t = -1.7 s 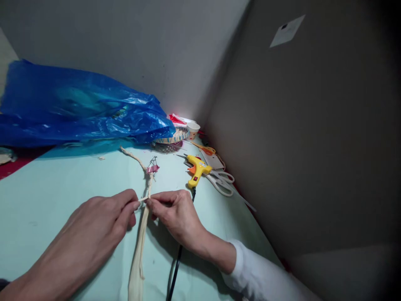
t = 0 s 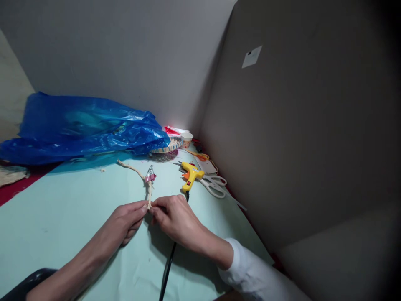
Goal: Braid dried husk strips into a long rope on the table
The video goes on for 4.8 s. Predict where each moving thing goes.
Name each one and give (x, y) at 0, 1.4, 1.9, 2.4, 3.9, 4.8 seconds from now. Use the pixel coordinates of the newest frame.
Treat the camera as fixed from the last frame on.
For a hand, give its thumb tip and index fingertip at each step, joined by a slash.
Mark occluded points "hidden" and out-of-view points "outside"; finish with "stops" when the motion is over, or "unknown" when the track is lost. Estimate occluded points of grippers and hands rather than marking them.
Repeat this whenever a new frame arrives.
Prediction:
left hand: (155, 203)/(152, 211) (147, 207)/(142, 216) (149, 204)/(146, 207) (157, 204)/(151, 210) (154, 208)/(145, 213) (156, 215)/(147, 217)
right hand: (152, 211)/(150, 226) (140, 205)/(150, 205) (139, 208)/(151, 206) (142, 207)/(155, 207) (150, 206)/(147, 208) (149, 208)/(148, 212)

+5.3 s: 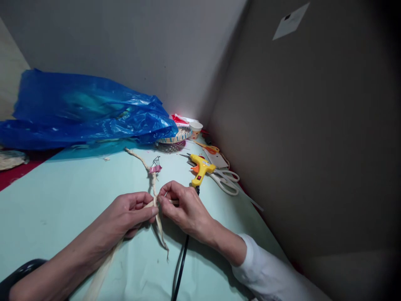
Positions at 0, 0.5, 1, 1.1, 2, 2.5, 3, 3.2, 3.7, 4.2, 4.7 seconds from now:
left hand: (163, 210)/(152, 213) (163, 208)/(155, 207) (162, 201)/(158, 209) (161, 200)/(158, 205) (162, 199)/(160, 206) (159, 201)/(156, 198) (156, 198)/(149, 192) (155, 197)/(150, 203) (159, 202)/(153, 216) (152, 206)/(158, 213) (149, 206)/(143, 212)
right hand: (160, 202)/(159, 203) (149, 205)/(155, 210) (149, 207)/(165, 224) (150, 207)/(165, 224) (151, 240)/(147, 237) (154, 199)/(151, 199) (148, 200)/(151, 211) (151, 201)/(153, 211) (157, 200)/(149, 210) (154, 199)/(144, 201) (150, 205)/(145, 211)

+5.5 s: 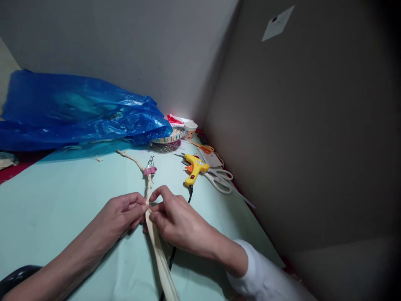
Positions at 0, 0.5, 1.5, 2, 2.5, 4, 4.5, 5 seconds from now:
left hand: (157, 207)/(144, 216) (154, 206)/(149, 214) (149, 208)/(146, 201) (151, 222)/(143, 238) unknown
right hand: (153, 214)/(148, 202) (141, 230)/(143, 239) (146, 211)/(142, 223) (148, 208)/(141, 219) (140, 207)/(141, 213) (151, 200)/(153, 207) (142, 213)/(145, 222) (137, 210)/(152, 213)

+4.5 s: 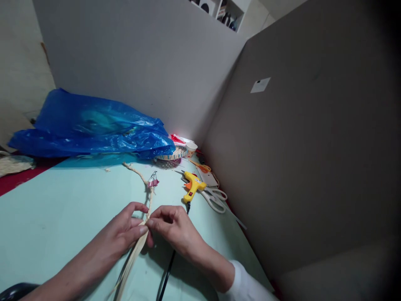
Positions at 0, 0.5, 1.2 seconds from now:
left hand: (153, 222)/(149, 214) (148, 215)/(141, 229) (150, 250)/(147, 261)
right hand: (147, 222)/(148, 232) (144, 219)/(155, 224) (149, 218)/(148, 224)

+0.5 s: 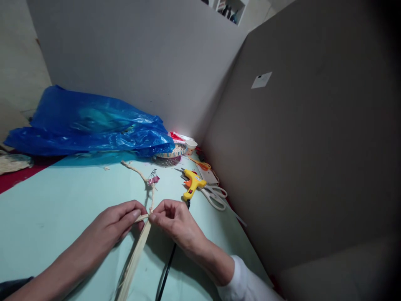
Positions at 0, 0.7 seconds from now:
left hand: (148, 212)/(141, 227) (150, 247)/(147, 258)

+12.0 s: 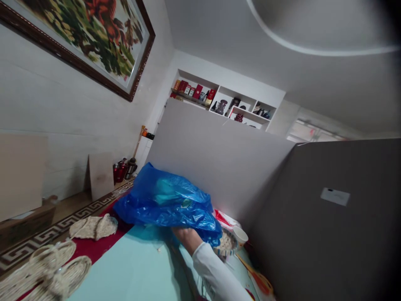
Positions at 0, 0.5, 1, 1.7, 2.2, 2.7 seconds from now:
wide dried corn husk: hidden (232, 268) outside outside outside outside
right hand: (171, 223)/(164, 221) (240, 247)/(226, 234) outside outside outside outside

